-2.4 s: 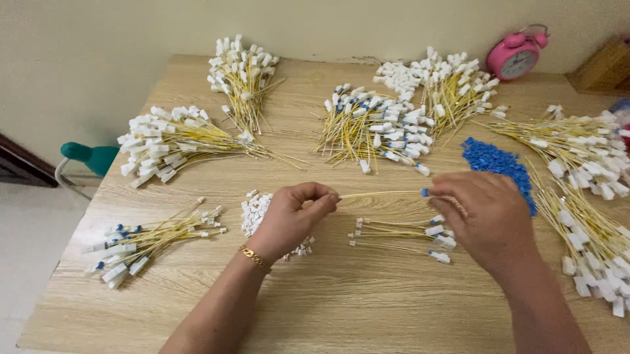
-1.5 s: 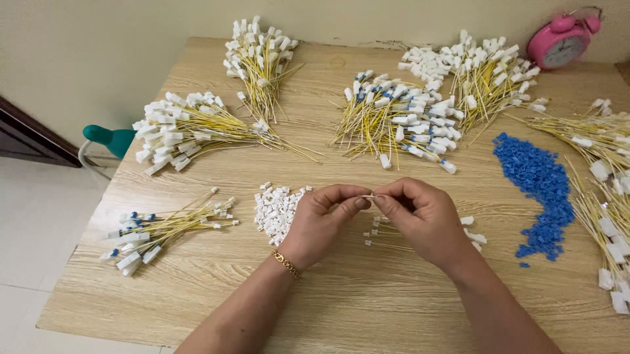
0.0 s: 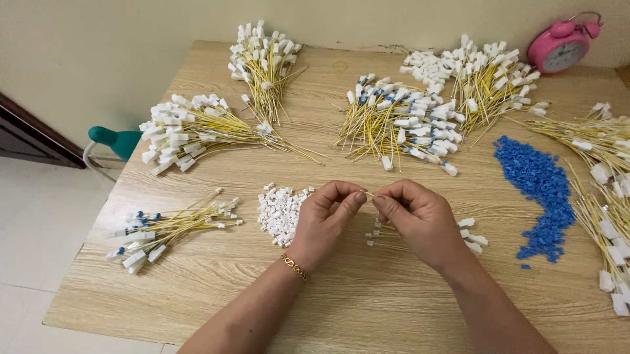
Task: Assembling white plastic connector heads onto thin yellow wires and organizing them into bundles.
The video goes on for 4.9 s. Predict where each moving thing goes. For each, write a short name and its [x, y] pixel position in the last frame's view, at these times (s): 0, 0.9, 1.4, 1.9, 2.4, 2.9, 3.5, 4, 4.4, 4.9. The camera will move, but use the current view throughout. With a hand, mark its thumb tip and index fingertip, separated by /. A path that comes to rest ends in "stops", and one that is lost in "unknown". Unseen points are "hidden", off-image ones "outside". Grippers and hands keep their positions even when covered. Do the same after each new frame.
yellow wire with white and blue connector: [382, 198] [379, 202] [396, 201] [398, 200] [402, 202] [401, 200] [402, 201] [402, 201] [404, 202] [404, 207]
left hand: [359, 198]/[362, 196] [361, 203]/[359, 198] [275, 180]/[266, 173] [317, 184]/[308, 181] [329, 178]/[324, 180] [359, 185]/[368, 184] [360, 190]/[369, 187] [362, 192]/[369, 188] stops
right hand: [380, 201]/[376, 200] [378, 206]/[375, 201] [386, 202]/[383, 198] [386, 201]/[385, 199] [390, 203]/[388, 203] [390, 201]/[388, 203] [388, 201]/[389, 205] stops

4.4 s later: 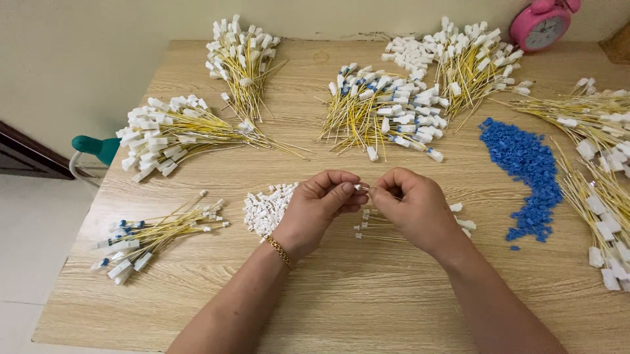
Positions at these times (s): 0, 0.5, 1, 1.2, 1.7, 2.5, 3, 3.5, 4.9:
yellow wire with white and blue connector: [366, 138] [366, 138] [366, 138] [366, 138] [366, 138] [366, 138] [367, 141] [401, 176] [372, 202]
left hand: [348, 185]/[356, 182] [350, 188]/[358, 185] [350, 187]/[359, 183] [351, 187]/[360, 184] [354, 189]/[361, 187] [365, 202]/[368, 198] [364, 208]/[368, 197] [366, 195]/[364, 172] [376, 211]/[381, 201]
right hand: [374, 193]/[377, 198] [373, 199]/[377, 200] [374, 197]/[379, 198] [374, 196]/[377, 198] [374, 195]/[374, 199] [379, 197]/[386, 202] [371, 160]/[388, 158] [427, 191]/[436, 179] [411, 188]/[401, 191]

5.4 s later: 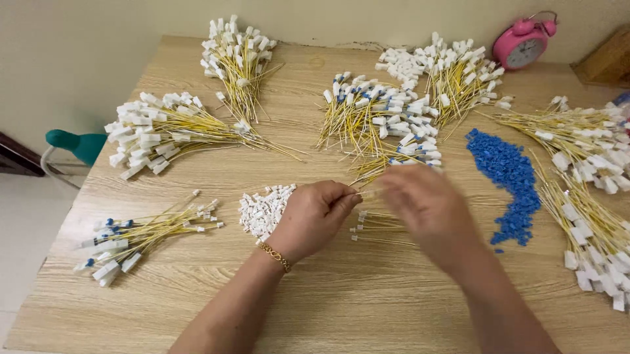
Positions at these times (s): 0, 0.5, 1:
right hand: [390, 194]/[386, 175] [372, 197]/[371, 192] [370, 199]/[369, 189]

